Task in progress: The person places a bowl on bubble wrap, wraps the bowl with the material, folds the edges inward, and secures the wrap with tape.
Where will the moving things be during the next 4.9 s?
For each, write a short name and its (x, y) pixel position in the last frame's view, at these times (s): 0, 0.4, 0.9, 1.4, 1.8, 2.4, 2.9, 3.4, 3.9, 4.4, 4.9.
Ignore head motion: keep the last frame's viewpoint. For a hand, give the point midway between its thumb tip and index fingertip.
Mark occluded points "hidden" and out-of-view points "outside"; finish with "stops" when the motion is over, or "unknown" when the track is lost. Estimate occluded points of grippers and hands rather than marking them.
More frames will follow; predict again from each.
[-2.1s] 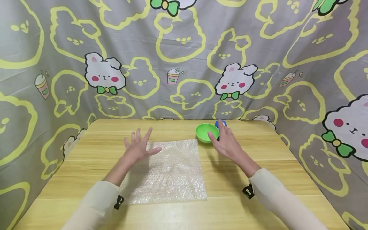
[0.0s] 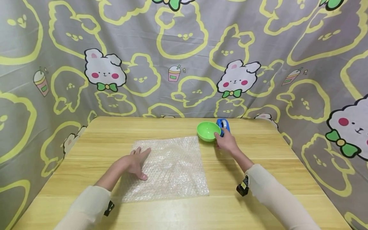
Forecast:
green plastic bowl: (209, 132) (209, 132) (210, 130) (199, 130) (182, 142) (167, 156) (166, 157) (166, 158) (170, 156) (184, 151) (189, 150)
clear bubble wrap sheet: (167, 168) (167, 168) (167, 168) (167, 168) (167, 168) (167, 168) (167, 168) (166, 169) (171, 166) (184, 161) (189, 160)
right hand: (220, 130) (220, 132) (223, 131) (210, 130) (193, 140) (178, 152) (177, 152) (184, 160) (187, 160) (201, 156) (205, 155)

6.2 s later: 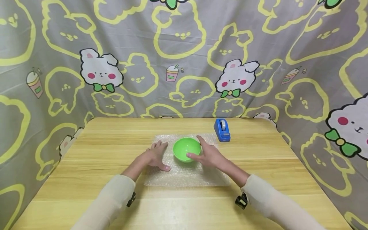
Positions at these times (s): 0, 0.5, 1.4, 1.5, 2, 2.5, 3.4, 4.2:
left hand: (168, 157) (168, 157) (157, 134) (157, 135) (156, 139) (166, 130) (187, 141) (179, 144)

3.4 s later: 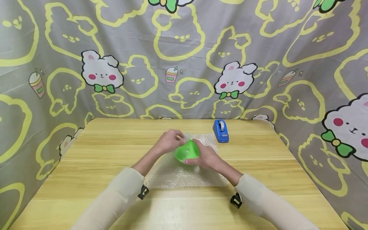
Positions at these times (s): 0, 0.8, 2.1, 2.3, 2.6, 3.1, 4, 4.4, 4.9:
left hand: (186, 141) (178, 145) (183, 150) (183, 149) (183, 150) (183, 149) (185, 151) stops
right hand: (189, 150) (189, 150) (189, 150) (189, 150) (189, 150) (192, 150) (192, 150) (201, 140) (212, 143)

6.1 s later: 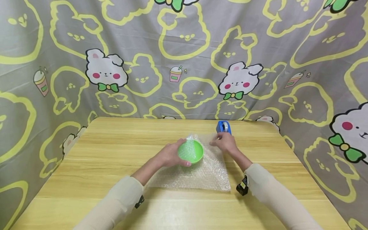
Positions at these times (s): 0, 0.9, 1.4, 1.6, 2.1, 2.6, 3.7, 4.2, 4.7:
right hand: (213, 143) (200, 138) (200, 143) (199, 144) (199, 147) (199, 147) (203, 157) (198, 156) (197, 156)

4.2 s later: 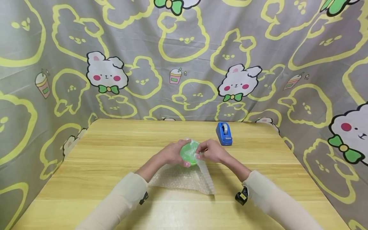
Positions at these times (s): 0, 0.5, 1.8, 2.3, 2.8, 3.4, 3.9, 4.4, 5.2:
clear bubble wrap sheet: (188, 168) (187, 168) (188, 169) (188, 168) (185, 165) (186, 162) stops
right hand: (197, 157) (196, 158) (206, 171) (202, 170) (198, 167) (199, 159) (197, 153) (198, 152) (198, 147)

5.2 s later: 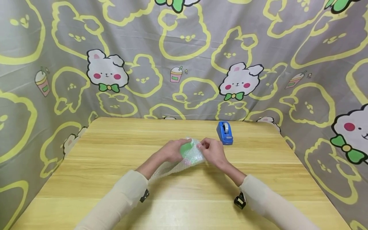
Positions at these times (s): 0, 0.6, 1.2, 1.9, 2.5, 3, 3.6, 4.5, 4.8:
left hand: (186, 151) (187, 151) (187, 151) (194, 146) (194, 150) (194, 150) (194, 150) (193, 148) (183, 145)

